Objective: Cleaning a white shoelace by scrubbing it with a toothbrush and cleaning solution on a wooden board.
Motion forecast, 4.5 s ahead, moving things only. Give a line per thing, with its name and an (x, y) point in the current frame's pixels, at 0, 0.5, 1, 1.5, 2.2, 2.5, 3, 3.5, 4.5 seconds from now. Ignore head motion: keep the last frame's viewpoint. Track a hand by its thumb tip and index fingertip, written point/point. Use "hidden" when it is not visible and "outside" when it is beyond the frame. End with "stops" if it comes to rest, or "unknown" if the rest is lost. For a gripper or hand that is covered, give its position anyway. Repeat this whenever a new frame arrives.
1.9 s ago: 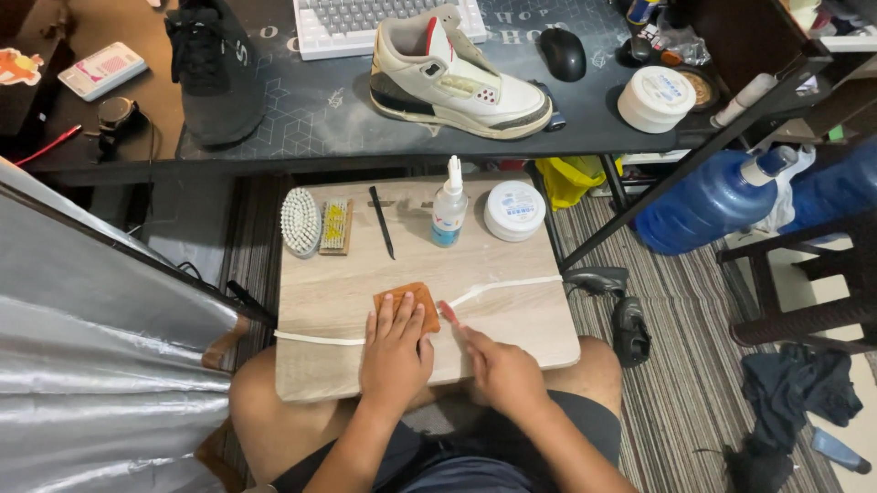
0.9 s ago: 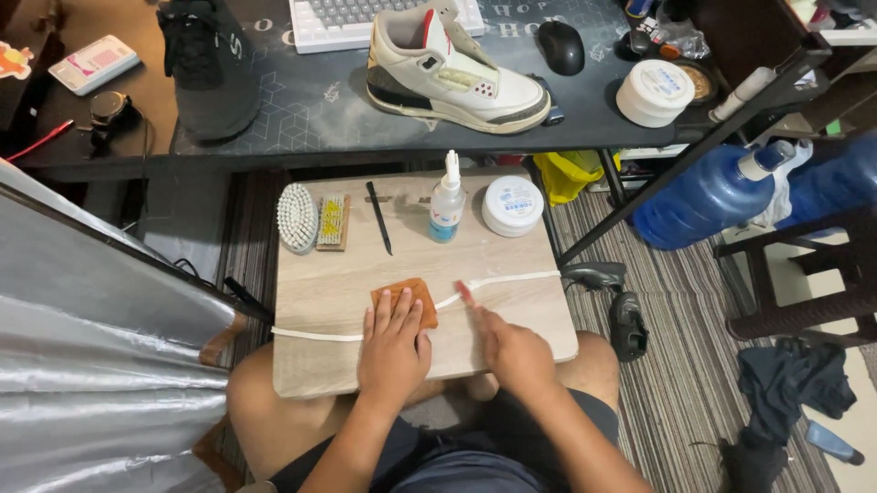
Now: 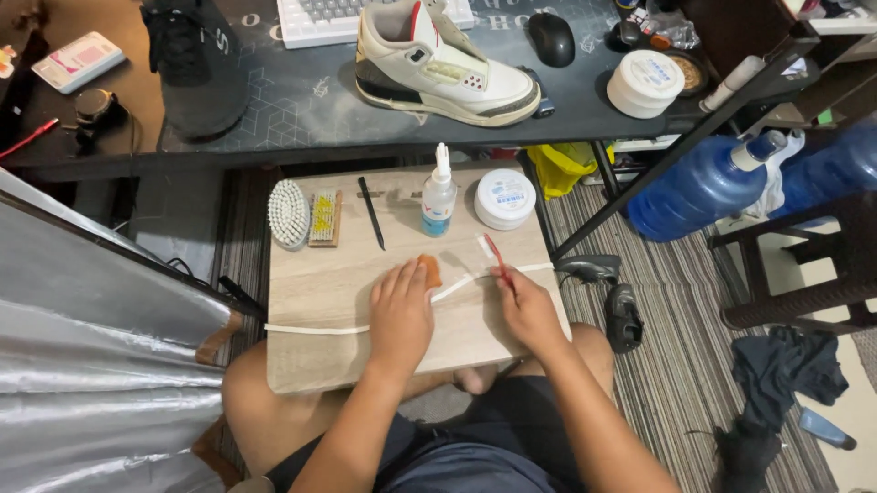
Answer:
orange cleaning cloth: (422, 273) (460, 271) (440, 285) (415, 297) (437, 290) (439, 293) (428, 296) (414, 297) (432, 297)
white shoelace: (434, 299) (416, 309) (397, 318) (444, 295) (400, 319) (397, 319) (386, 322) (443, 293) (413, 306)
left hand: (429, 291)/(425, 266) (470, 294)/(480, 268) (445, 311)/(458, 285) (422, 330)/(432, 297) (448, 316)/(457, 284) (448, 323)/(456, 290) (440, 327)/(445, 296) (420, 325)/(427, 298) (434, 310)/(446, 298)

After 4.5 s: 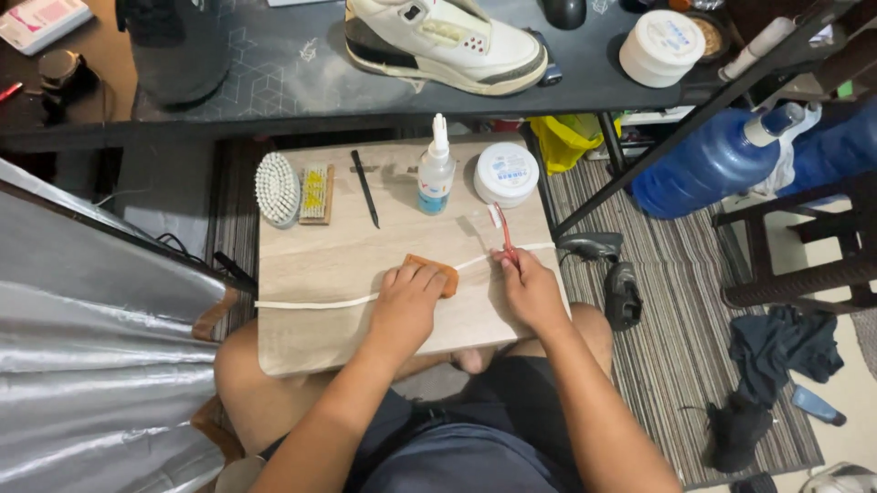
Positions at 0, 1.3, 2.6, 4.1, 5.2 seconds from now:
orange cleaning cloth: (430, 275) (426, 274) (470, 262) (403, 267) (412, 267)
left hand: (433, 289)/(445, 276) (437, 293)/(446, 271) (478, 278)/(491, 259) (403, 294)/(404, 259) (432, 290)/(427, 261)

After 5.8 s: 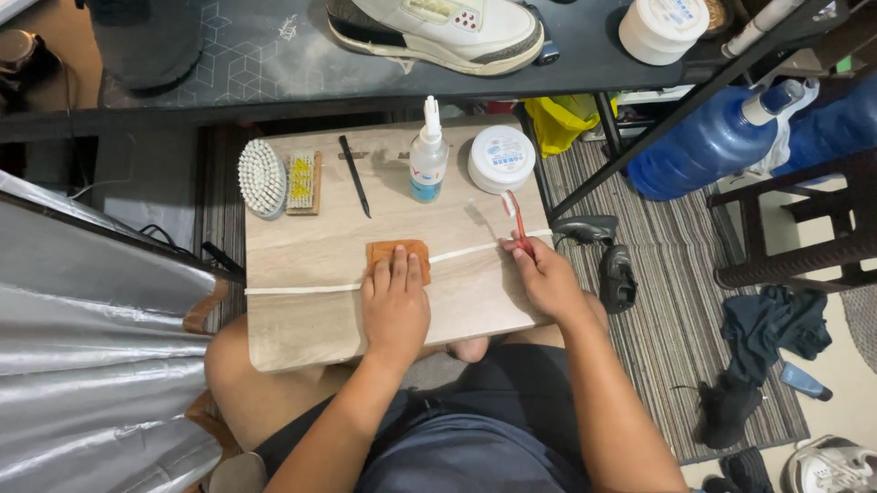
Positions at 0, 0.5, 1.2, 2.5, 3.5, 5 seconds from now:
orange cleaning cloth: (397, 262) (401, 266) (411, 287) stops
red toothbrush: (521, 227) (519, 228) (483, 284) (512, 240) hidden (507, 249)
cleaning solution spray bottle: (428, 159) (428, 159) (428, 159) (428, 159) (428, 159) (503, 340)
left hand: (418, 283)/(415, 255) (419, 293)/(419, 261) (442, 311)/(423, 281) (435, 312)/(424, 280) (428, 311)/(423, 276) (425, 311)/(423, 276)
right hand: (514, 251)/(502, 247) (513, 249)/(502, 246) (492, 306)/(487, 291) (523, 257)/(516, 238) (455, 197)/(470, 163) (474, 297)/(463, 291)

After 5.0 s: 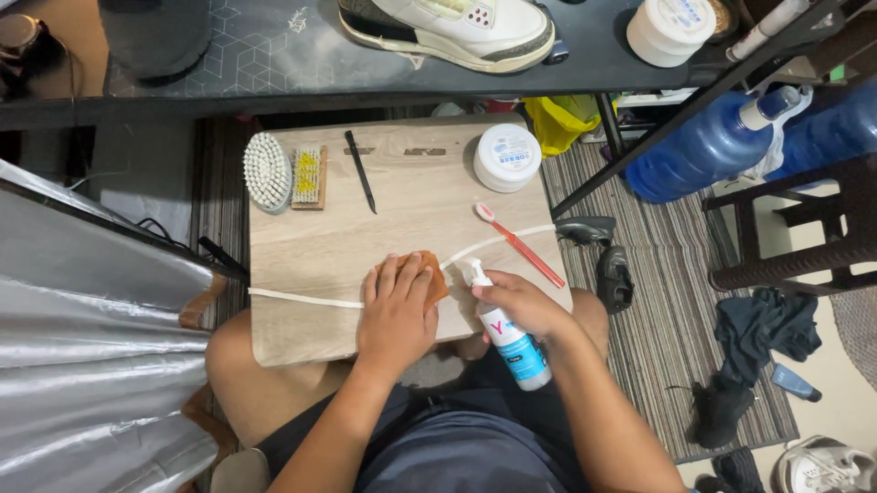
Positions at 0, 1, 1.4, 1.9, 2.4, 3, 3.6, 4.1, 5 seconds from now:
red toothbrush: (521, 245) (521, 245) (521, 245) (521, 245) (521, 245) (517, 240) (487, 276) (475, 282) (471, 286)
cleaning solution spray bottle: (508, 336) (541, 317) (498, 187) (443, 169) stops
right hand: (481, 292)/(469, 286) (532, 269)/(521, 253) (500, 167)/(513, 117) (438, 150)/(456, 112) (484, 179)/(492, 144) (523, 252)/(517, 239) (496, 293)/(489, 283) (484, 301)/(478, 293) (480, 303)/(472, 294)

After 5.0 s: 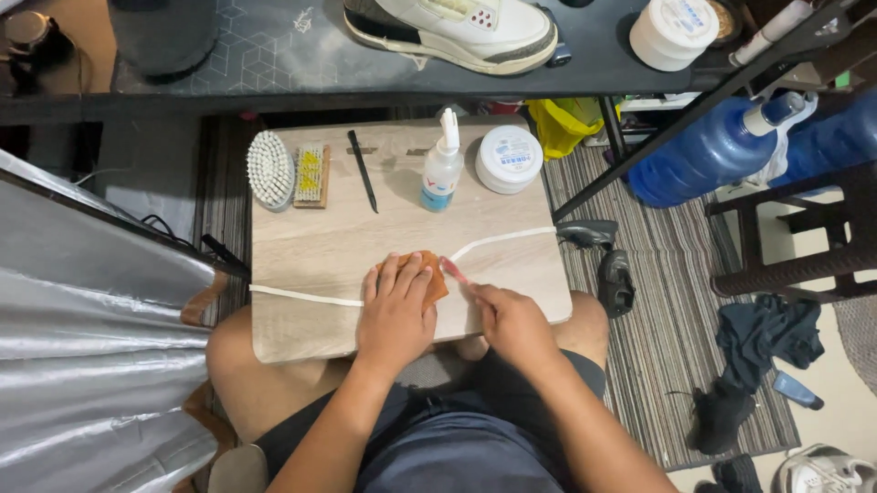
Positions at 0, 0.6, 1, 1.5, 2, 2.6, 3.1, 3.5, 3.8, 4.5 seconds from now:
red toothbrush: (470, 285) (484, 270) (482, 272) (479, 272) (486, 269) (510, 253) (505, 253) stops
cleaning solution spray bottle: (441, 168) (441, 168) (441, 168) (441, 168) (441, 168) (441, 168) (441, 168) (441, 168) (438, 163) (511, 337)
right hand: (480, 302)/(471, 293) (494, 286)/(489, 279) (490, 292)/(485, 283) (493, 289)/(486, 281) (498, 289)/(493, 282) (524, 281)/(516, 256) (508, 280)/(507, 257) (446, 192)/(489, 141) (416, 164)/(439, 122) (480, 288)/(476, 293)

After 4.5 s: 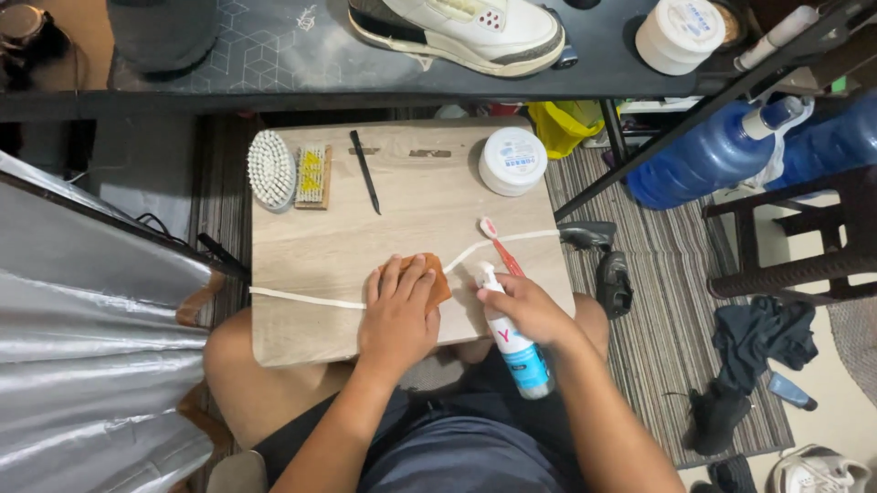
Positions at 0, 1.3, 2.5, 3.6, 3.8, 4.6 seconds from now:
red toothbrush: (508, 257) (508, 257) (487, 274) (482, 284) (488, 281) (478, 284)
cleaning solution spray bottle: (514, 340) (466, 160) (450, 154) stops
right hand: (484, 290)/(479, 295) (454, 144)/(465, 127) (508, 300)/(500, 283) (499, 307)/(490, 295) (504, 306)/(491, 291) (495, 309)/(489, 299)

